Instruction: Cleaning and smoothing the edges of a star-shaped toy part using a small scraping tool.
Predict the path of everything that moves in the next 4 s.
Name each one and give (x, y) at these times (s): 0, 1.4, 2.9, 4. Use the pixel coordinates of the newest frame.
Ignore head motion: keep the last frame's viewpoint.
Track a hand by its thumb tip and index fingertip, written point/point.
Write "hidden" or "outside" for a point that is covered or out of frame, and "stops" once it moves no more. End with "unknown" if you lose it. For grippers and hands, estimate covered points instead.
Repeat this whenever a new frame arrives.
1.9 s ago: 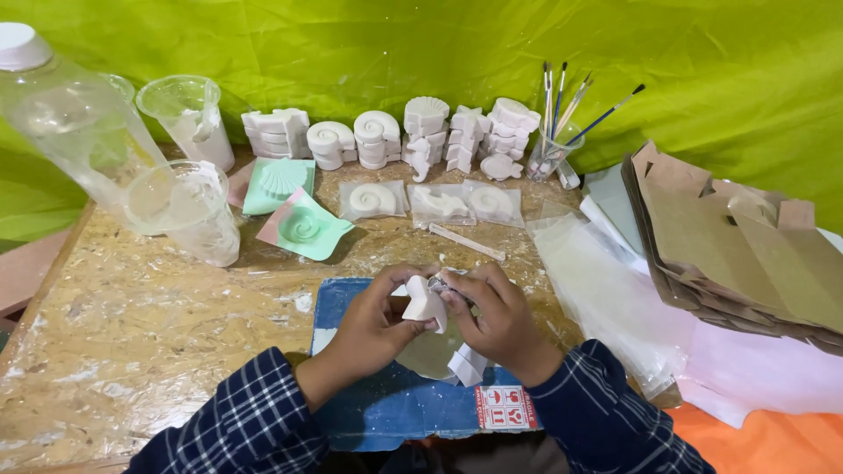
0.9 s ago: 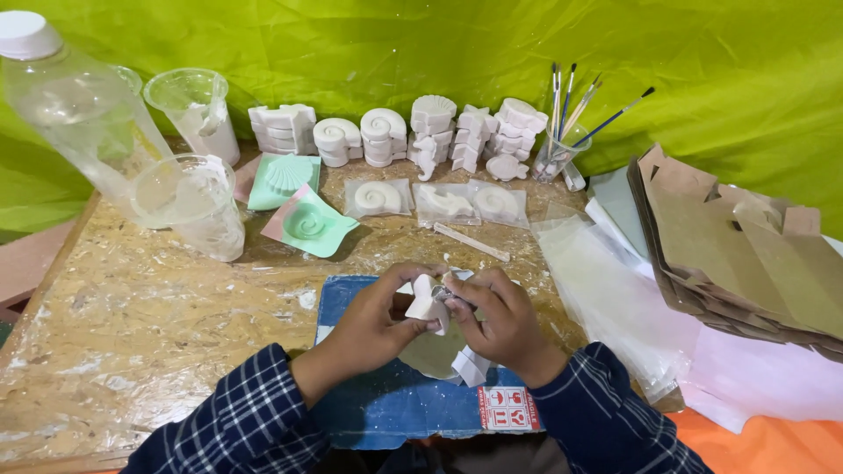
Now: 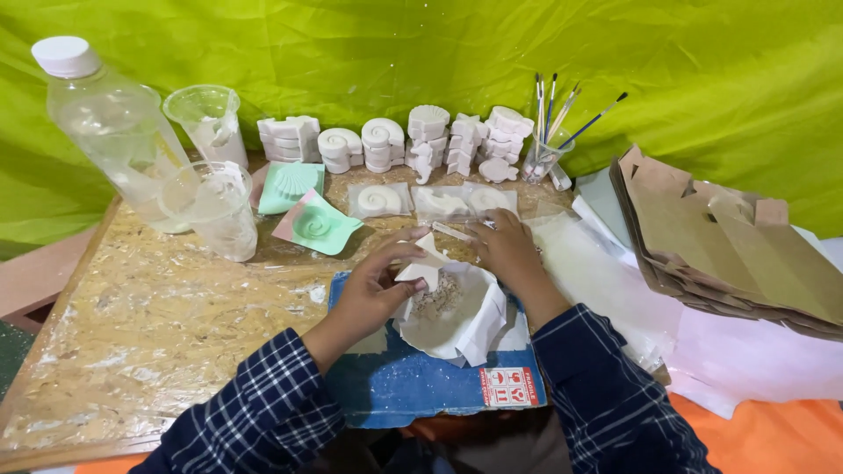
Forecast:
white plaster star: (423, 263) (412, 255) (416, 258) (409, 250)
thin flat scraping stick: (461, 236) (444, 248) (438, 259) (434, 263)
left hand: (421, 284)/(421, 258) (421, 276)/(403, 235) (422, 281)/(411, 241) (414, 276)/(399, 237)
right hand: (473, 242)/(469, 228) (452, 254)/(444, 239) (450, 269)/(442, 261) (452, 270)/(442, 263)

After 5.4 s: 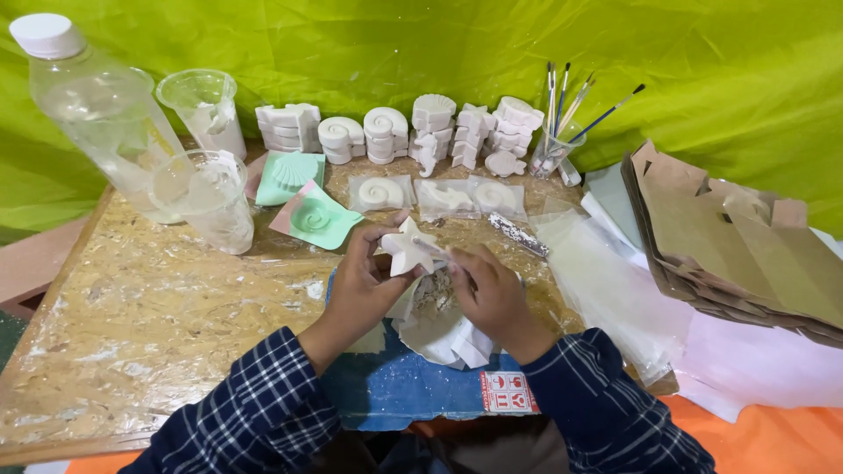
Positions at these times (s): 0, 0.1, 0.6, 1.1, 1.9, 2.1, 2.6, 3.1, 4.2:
white plaster star: (408, 248) (407, 245) (406, 247) (405, 247) (399, 246) (395, 245) (398, 251) (401, 254) (388, 243)
thin flat scraping stick: (445, 255) (438, 262) (441, 257) (451, 243) (432, 257) (435, 254) (432, 256) (445, 240) (427, 257)
left hand: (420, 273)/(396, 237) (418, 270)/(394, 236) (421, 272)/(393, 233) (422, 270)/(393, 236) (415, 266)/(378, 200) (409, 265)/(376, 202) (413, 268)/(387, 216) (412, 271)/(394, 220) (413, 261)/(383, 238)
right hand: (452, 268)/(448, 258) (449, 276)/(445, 262) (451, 270)/(443, 258) (458, 257)/(454, 241) (447, 268)/(436, 250) (447, 265)/(438, 248) (447, 267)/(433, 251) (456, 254)/(448, 238) (441, 271)/(427, 247)

